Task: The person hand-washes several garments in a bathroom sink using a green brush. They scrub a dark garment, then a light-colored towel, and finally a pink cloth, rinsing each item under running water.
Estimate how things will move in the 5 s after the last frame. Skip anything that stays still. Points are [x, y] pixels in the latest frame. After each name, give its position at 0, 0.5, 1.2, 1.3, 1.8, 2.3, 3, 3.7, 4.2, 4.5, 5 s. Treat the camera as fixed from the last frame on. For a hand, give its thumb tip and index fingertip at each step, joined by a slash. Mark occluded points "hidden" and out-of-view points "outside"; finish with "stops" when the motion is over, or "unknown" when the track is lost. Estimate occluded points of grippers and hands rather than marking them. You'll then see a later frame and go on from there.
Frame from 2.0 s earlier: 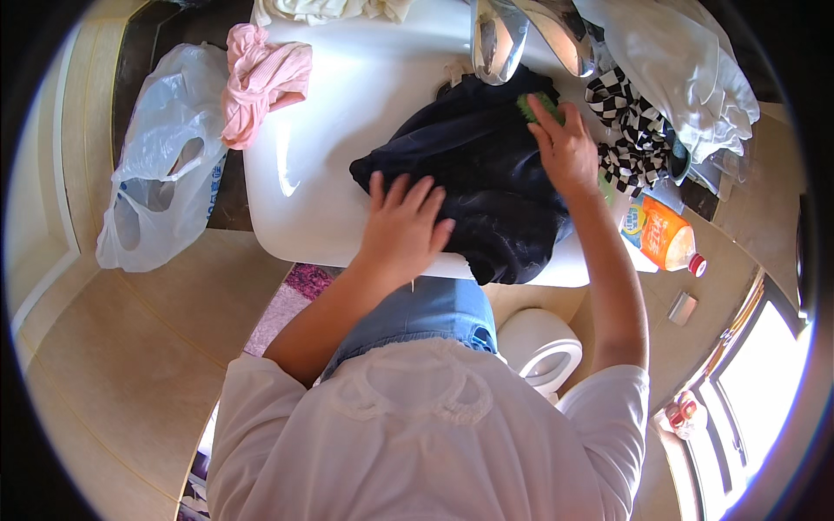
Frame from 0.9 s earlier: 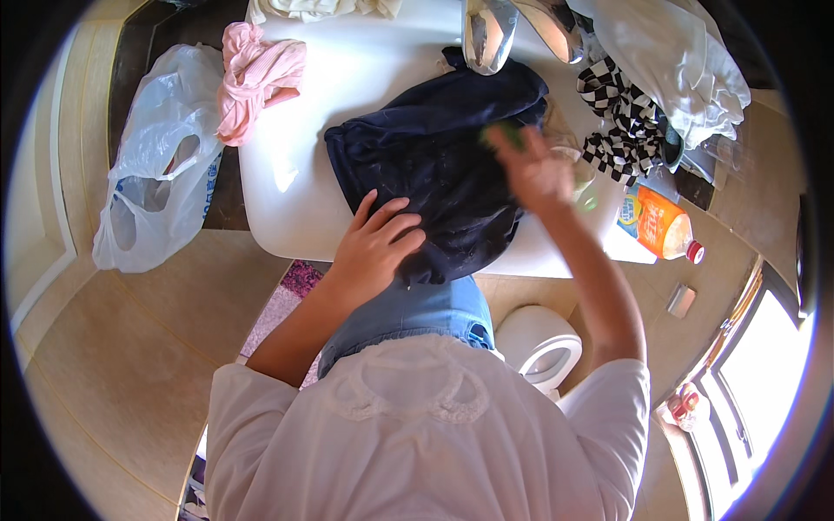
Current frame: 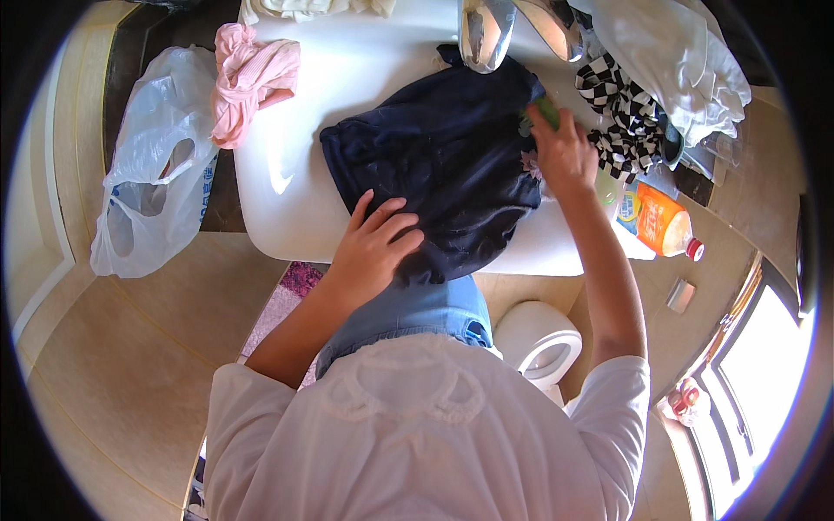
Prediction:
dark navy garment with flower embroidery: [437, 165] [439, 162] [432, 160] [429, 157] [455, 160] [448, 165] [447, 171] [458, 170] [450, 171] stops
green scrub brush: [550, 120] [548, 122] [499, 154] [494, 147] [536, 244] [509, 197] [470, 160] [554, 124] [520, 117] [512, 103] [497, 132]
left hand: [407, 249]/[415, 242] [408, 233]/[412, 218] [417, 153]/[409, 126] [426, 176]/[410, 134] [428, 237]/[437, 229] [441, 279]/[438, 255] [439, 247]/[397, 182] [437, 247]/[395, 185] [438, 246]/[398, 187] [442, 246]/[401, 189] [422, 169]/[414, 155]
right hand: [533, 136]/[520, 113] [540, 138]/[539, 104] [511, 171]/[496, 122] [507, 160]/[490, 120] [529, 261]/[526, 209] [497, 212]/[506, 164] [461, 180]/[449, 149] [542, 135]/[538, 108] [503, 133]/[497, 105] [501, 116]/[490, 92] [507, 144]/[505, 116]

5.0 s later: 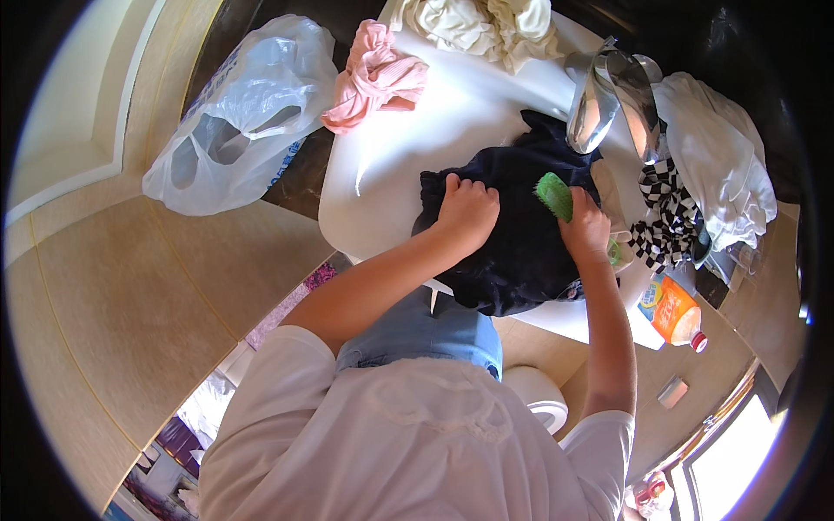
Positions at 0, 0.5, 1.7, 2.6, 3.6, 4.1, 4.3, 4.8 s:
dark navy garment with flower embroidery: [513, 221] [519, 218] [520, 226] [516, 223] [515, 210] [508, 206] [512, 207] [504, 195]
green scrub brush: [559, 202] [583, 264] [576, 185] [571, 187] [595, 240] [560, 266] [555, 262] [510, 224]
left hand: [487, 215]/[484, 201] [495, 278]/[499, 249] [484, 274]/[493, 249] [483, 274]/[491, 250] [530, 220]/[560, 206] [402, 207]/[422, 191] [509, 243]/[536, 203] [460, 286]/[480, 260]
right hand: [564, 215]/[571, 190] [570, 272]/[599, 225] [563, 190]/[558, 166] [557, 197]/[557, 174] [585, 250]/[604, 222] [552, 283]/[557, 249] [548, 282]/[550, 246] [504, 242]/[497, 217]

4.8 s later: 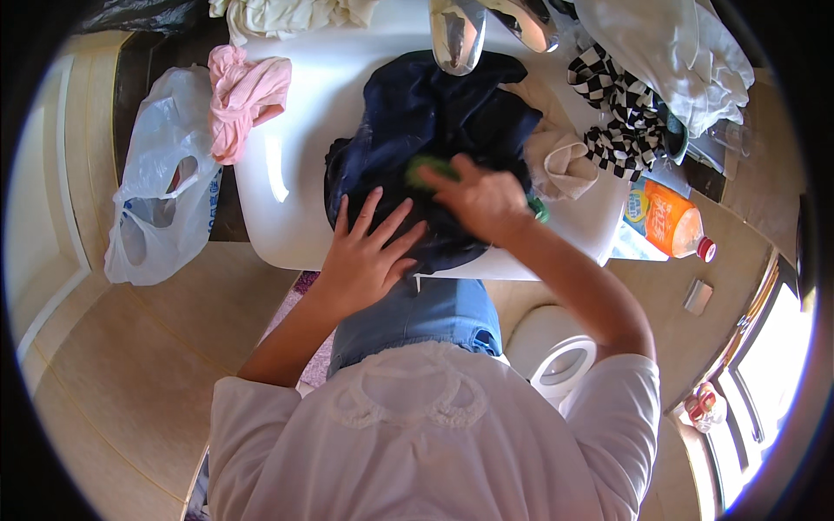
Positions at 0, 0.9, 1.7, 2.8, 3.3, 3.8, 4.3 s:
green scrub brush: [446, 177] [496, 127] [510, 119] [520, 115] [491, 109] [429, 150] [506, 109]
left hand: [408, 262]/[420, 229] [414, 254]/[427, 225] [415, 252]/[428, 223] [429, 195]/[434, 167] [376, 199]/[386, 193] [380, 199]/[376, 192] [408, 147]/[399, 124]
right hand: [445, 199]/[429, 175] [492, 143]/[474, 117] [510, 136]/[494, 114] [519, 137]/[516, 105] [494, 134]/[489, 99] [443, 174]/[420, 149] [508, 133]/[498, 103]

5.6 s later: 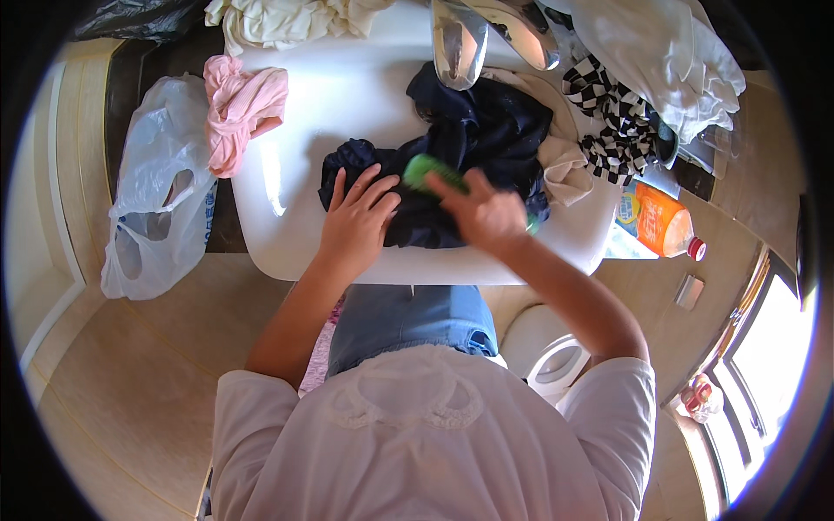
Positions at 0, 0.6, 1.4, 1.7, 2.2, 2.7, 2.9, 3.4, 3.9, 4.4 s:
dark navy garment with flower embroidery: [450, 150] [436, 153] [425, 146] [423, 150] [424, 153] [424, 155] [424, 153] [423, 148] [414, 147] [399, 152]
green scrub brush: [440, 181] [545, 130] [427, 165] [432, 143] [419, 172] [476, 130] [467, 118] [490, 116] [453, 159] [470, 124]
left hand: [386, 211]/[391, 203] [476, 211]/[467, 199] [415, 225]/[414, 197] [416, 223]/[417, 198] unknown
right hand: [467, 199]/[442, 170] [544, 148]/[558, 113] [449, 182]/[425, 153] [459, 165]/[440, 134] [447, 177]/[422, 151] [477, 156]/[461, 127] [472, 152]/[460, 120] [495, 138]/[492, 105] [470, 171]/[451, 144] [468, 154]/[456, 133]

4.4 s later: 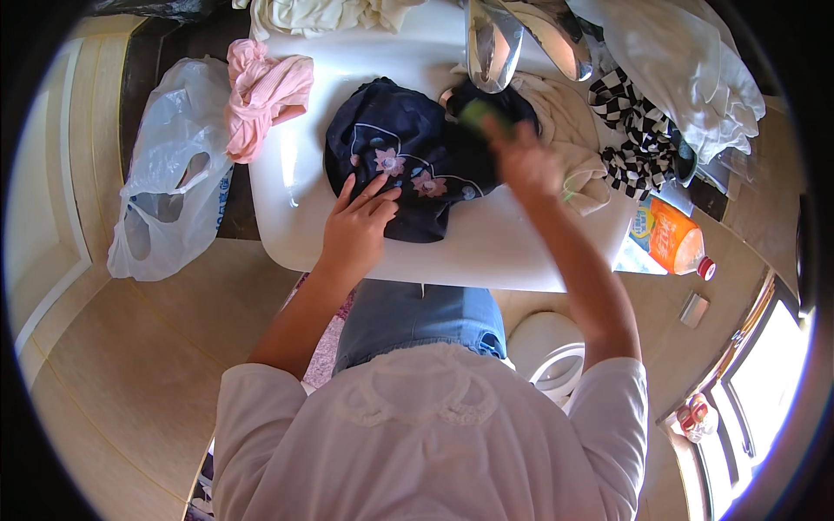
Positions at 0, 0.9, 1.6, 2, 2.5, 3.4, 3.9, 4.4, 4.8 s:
dark navy garment with flower embroidery: [420, 150] [415, 139] [395, 134] [407, 131] [414, 127] [405, 132] [411, 123] stops
green scrub brush: [491, 126] [523, 113] [433, 122] [441, 110] [394, 161] [452, 93] [414, 135] [429, 155] [433, 155]
left hand: [382, 214]/[388, 214] [479, 182]/[471, 165] [422, 207]/[406, 159] [407, 207]/[405, 171] [412, 212]/[405, 174] stops
right hand: [488, 157]/[477, 134] [521, 137]/[522, 103] [447, 153]/[438, 119] [451, 139]/[436, 108] [419, 169]/[399, 139] [449, 114]/[435, 91] [432, 139]/[416, 119] [440, 162]/[424, 145] [446, 165]/[428, 149]

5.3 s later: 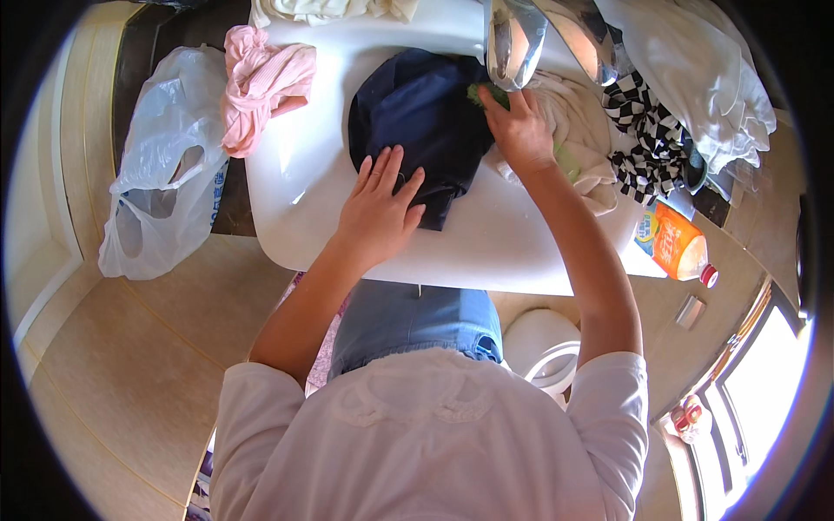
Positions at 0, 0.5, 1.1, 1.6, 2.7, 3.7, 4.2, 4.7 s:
dark navy garment with flower embroidery: [417, 124] [417, 124] [435, 119] [439, 110] [430, 117] [357, 16] outside outside
green scrub brush: [496, 103] [471, 90] [508, 143] [501, 179] stops
left hand: [419, 208]/[421, 173] [417, 208]/[419, 176] [434, 182]/[429, 103] [422, 168]/[438, 148] [435, 176]/[416, 92] [375, 136]/[366, 42] [397, 34]/outside [415, 128]/[415, 98]
right hand: [483, 118]/[470, 98] [460, 110]/[446, 84] [502, 157]/[499, 125] [455, 114]/[478, 75] [426, 143]/[428, 119] [419, 151]/[433, 22] [400, 15]/outside [506, 183]/[509, 150]

